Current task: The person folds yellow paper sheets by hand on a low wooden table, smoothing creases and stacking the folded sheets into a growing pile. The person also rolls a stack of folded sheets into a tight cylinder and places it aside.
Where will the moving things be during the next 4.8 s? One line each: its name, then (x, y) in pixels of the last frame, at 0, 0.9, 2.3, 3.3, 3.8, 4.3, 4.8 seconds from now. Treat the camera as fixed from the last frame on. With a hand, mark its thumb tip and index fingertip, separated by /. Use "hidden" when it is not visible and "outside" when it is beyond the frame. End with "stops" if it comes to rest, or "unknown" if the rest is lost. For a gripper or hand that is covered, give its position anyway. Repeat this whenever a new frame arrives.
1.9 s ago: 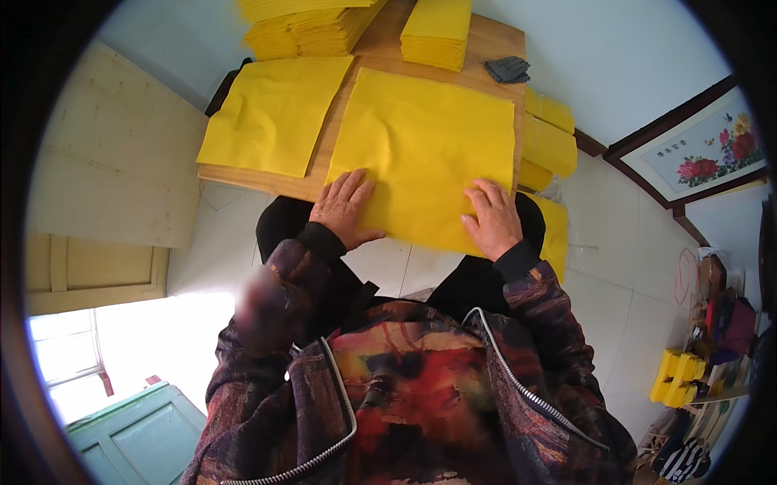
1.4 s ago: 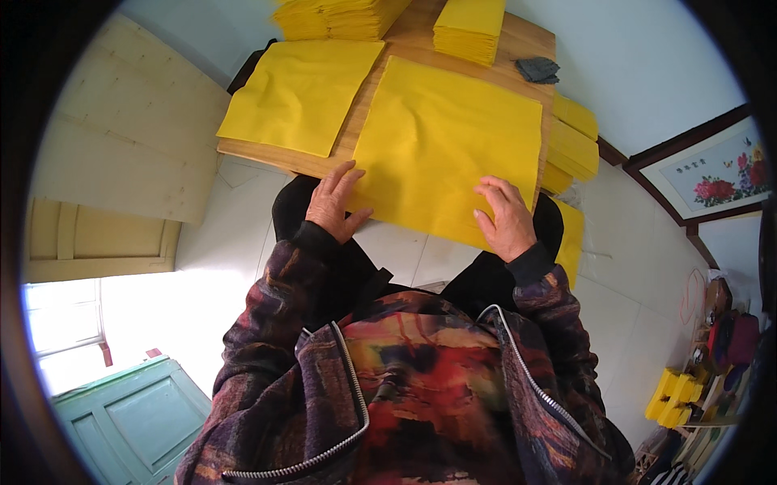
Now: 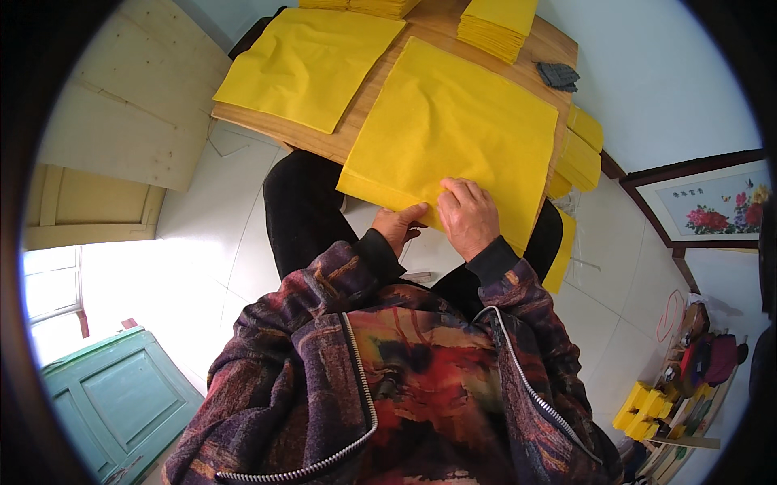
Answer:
left hand: (423, 204)/(420, 203) (424, 204)/(424, 202) (417, 196)/(420, 198) (388, 205)/(401, 163) (396, 193)/(411, 151) (344, 184)/(377, 155) (343, 176)/(363, 164)
right hand: (443, 204)/(446, 200) (435, 203)/(436, 197) (466, 209)/(461, 199) (495, 228)/(508, 199) (479, 212)/(487, 180) (502, 264)/(516, 209) (508, 255)/(514, 215)

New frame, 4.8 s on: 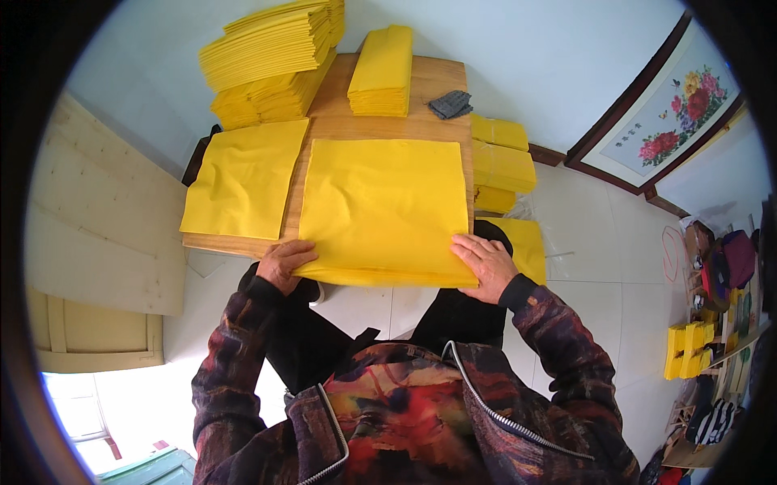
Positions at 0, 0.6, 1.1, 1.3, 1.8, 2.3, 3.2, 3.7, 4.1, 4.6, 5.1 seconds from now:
left hand: (302, 270)/(314, 255) (303, 239)/(306, 236) (297, 245)/(298, 226) (298, 236)/(296, 223) (297, 221)/(295, 209) (296, 220)/(294, 206) (298, 222)/(296, 204) (300, 223)/(303, 200) (307, 224)/(312, 216) stops
right hand: (467, 284)/(455, 248) (465, 250)/(462, 241) (464, 234)/(464, 236) (465, 232)/(466, 234) (465, 221)/(471, 230) (465, 218)/(471, 226) (465, 217)/(471, 223) (464, 215)/(470, 222) stops

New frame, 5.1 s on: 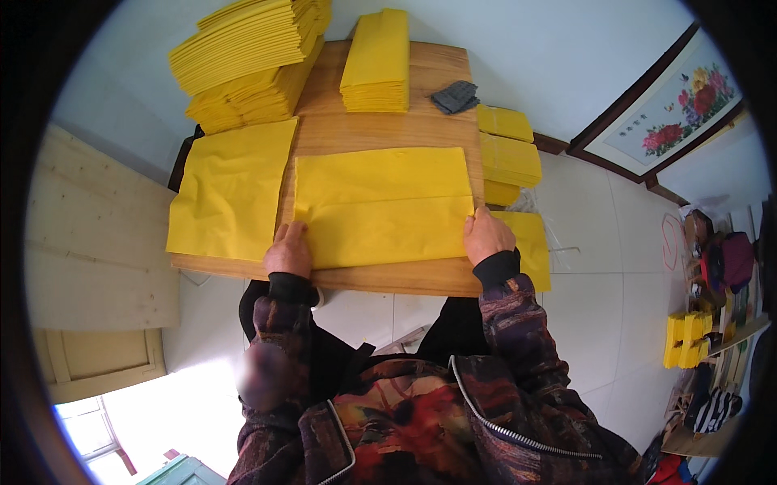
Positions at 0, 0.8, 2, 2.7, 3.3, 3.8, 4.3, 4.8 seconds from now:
left hand: (298, 235)/(304, 226) (298, 234)/(302, 225) (343, 239)/(327, 207) (338, 244)/(323, 211) (323, 245)/(313, 201) (321, 237)/(318, 208) (315, 227)/(316, 209) (313, 220)/(310, 208)
right hand: (469, 220)/(480, 222) (385, 253)/(390, 215) (429, 247)/(443, 204) (399, 257)/(407, 214) (451, 235)/(454, 190) (455, 228)/(457, 196) (458, 215)/(461, 205) (457, 205)/(464, 200)

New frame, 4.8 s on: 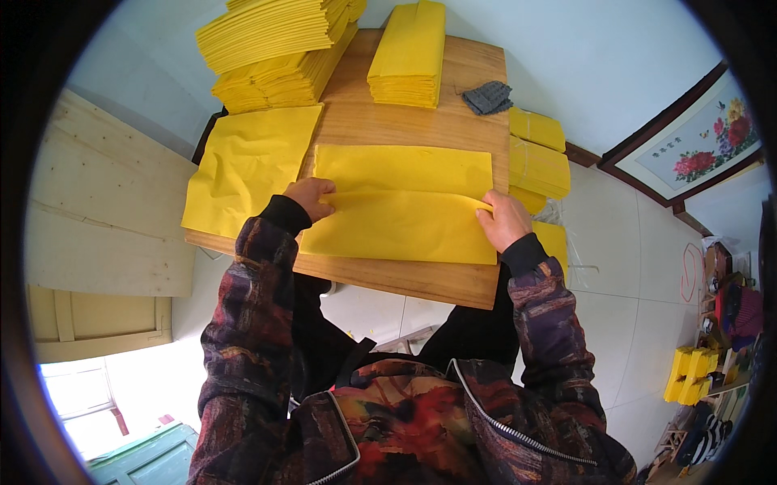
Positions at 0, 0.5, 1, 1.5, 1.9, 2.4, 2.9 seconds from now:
left hand: (330, 210)/(328, 197) (333, 210)/(332, 196) (332, 207)/(331, 196) (317, 198)/(324, 182) (430, 235)/(421, 198) (353, 228)/(343, 195) (350, 228)/(340, 195)
right hand: (479, 210)/(486, 206) (478, 208)/(488, 203) (461, 217)/(473, 209) (426, 236)/(461, 200) (438, 236)/(467, 200) (364, 243)/(377, 204) (454, 236)/(476, 195)

